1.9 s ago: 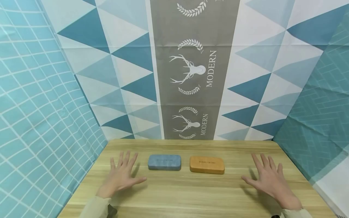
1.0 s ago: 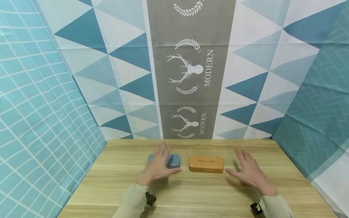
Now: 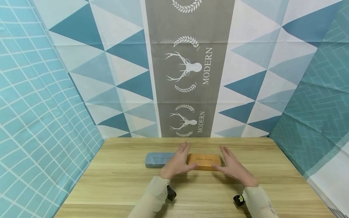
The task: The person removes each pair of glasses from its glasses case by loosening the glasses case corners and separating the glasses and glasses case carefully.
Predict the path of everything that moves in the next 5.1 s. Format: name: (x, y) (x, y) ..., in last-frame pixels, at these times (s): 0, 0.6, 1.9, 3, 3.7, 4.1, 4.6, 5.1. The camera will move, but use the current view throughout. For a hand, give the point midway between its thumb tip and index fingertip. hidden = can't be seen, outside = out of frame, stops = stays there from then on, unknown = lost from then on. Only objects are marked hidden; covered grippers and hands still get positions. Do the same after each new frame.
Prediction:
orange glasses case: (204, 162) (204, 162) (204, 168) (205, 180) stops
left hand: (192, 154) (192, 158) (193, 169) (192, 184) (187, 181) (187, 184) stops
right hand: (215, 156) (212, 161) (212, 168) (212, 180) (212, 181) (216, 182) stops

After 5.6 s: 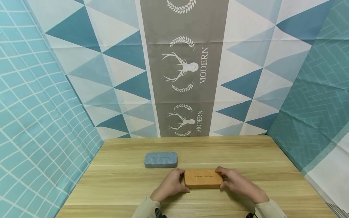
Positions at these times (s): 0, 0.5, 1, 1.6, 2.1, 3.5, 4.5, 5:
right hand: (214, 181) (214, 177) (214, 168) (215, 166) (214, 169) (201, 179) stops

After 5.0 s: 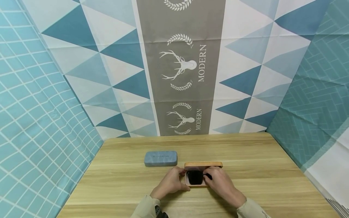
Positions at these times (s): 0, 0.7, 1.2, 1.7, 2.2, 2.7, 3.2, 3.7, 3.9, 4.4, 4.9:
black sunglasses: (203, 177) (204, 177) (205, 186) (205, 195) (205, 198) stops
right hand: (202, 178) (202, 178) (203, 186) (202, 195) (203, 198) (202, 199) (201, 199) (202, 195) (203, 191) (210, 176) (216, 163)

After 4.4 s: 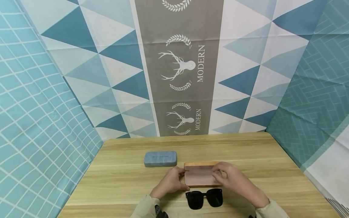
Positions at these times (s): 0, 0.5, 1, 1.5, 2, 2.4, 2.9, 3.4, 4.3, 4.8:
left hand: (186, 184) (186, 184) (186, 184) (186, 184) (186, 184) (186, 184) (186, 186) (186, 186) (182, 177) (187, 178)
right hand: (209, 176) (215, 163) (219, 159) (219, 161) (216, 163) (213, 166) (213, 172) (213, 175) stops

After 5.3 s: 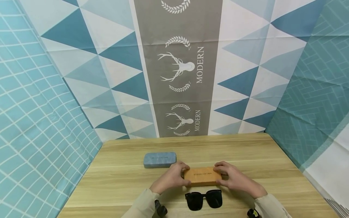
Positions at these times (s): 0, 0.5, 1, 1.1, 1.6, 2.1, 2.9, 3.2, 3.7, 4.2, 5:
orange glasses case: (203, 176) (202, 172) (201, 168) (201, 167) (200, 164) (200, 161) (199, 161) (200, 161) (200, 160) (198, 162) (198, 162)
left hand: (188, 178) (187, 173) (186, 169) (186, 169) (185, 164) (185, 162) (185, 161) (185, 161) (185, 161) (186, 159) (172, 154)
right hand: (212, 177) (211, 173) (210, 169) (210, 168) (209, 163) (209, 161) (209, 160) (209, 160) (209, 160) (207, 157) (188, 149)

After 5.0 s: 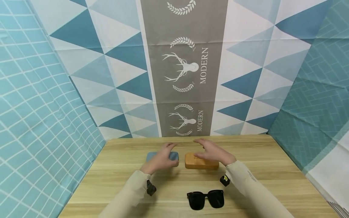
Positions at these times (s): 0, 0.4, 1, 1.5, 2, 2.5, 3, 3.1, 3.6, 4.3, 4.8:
blue glasses case: (163, 159) (163, 159) (163, 159) (163, 159) (163, 159) (164, 160) (163, 162) (163, 162) (163, 164) (163, 166) (162, 168)
left hand: (175, 153) (166, 153) (157, 150) (154, 154) (152, 159) (152, 160) (152, 162) (151, 162) (151, 164) (151, 166) (151, 168)
right hand: (191, 149) (182, 147) (173, 150) (170, 156) (169, 159) (170, 161) (170, 163) (169, 163) (170, 165) (170, 167) (170, 170)

